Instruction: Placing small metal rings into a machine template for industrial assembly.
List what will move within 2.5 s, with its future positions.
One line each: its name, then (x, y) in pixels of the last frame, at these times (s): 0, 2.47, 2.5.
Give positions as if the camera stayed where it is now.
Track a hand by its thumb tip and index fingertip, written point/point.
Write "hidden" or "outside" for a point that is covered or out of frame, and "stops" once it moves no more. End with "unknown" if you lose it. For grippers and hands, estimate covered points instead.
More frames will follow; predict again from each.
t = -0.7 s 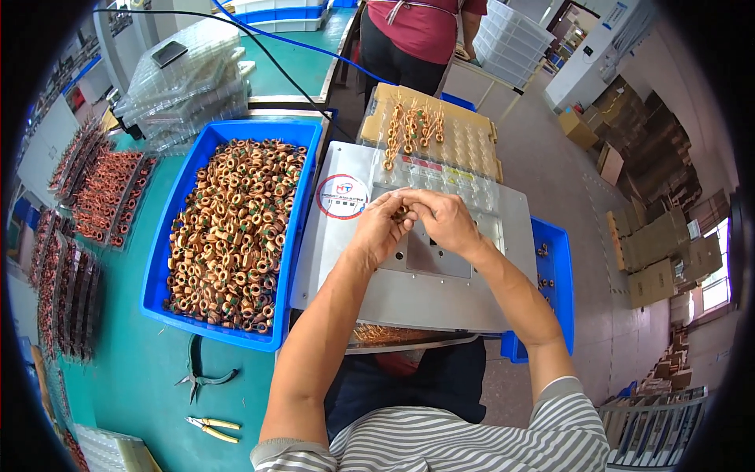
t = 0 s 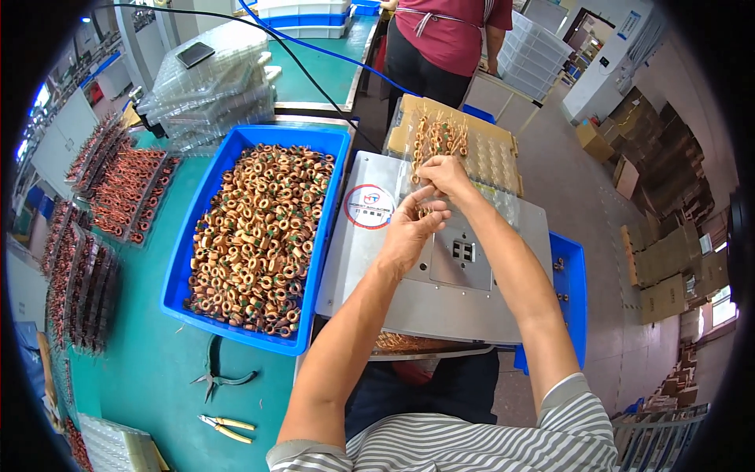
copper-wound ring coil with wire leads: (416, 178) (475, 243) (474, 243)
left hand: (440, 213)/(434, 189) (423, 201)/(425, 195) (423, 201)/(425, 196)
right hand: (419, 169)/(420, 172) (479, 244)/(478, 237) (478, 243)/(477, 236)

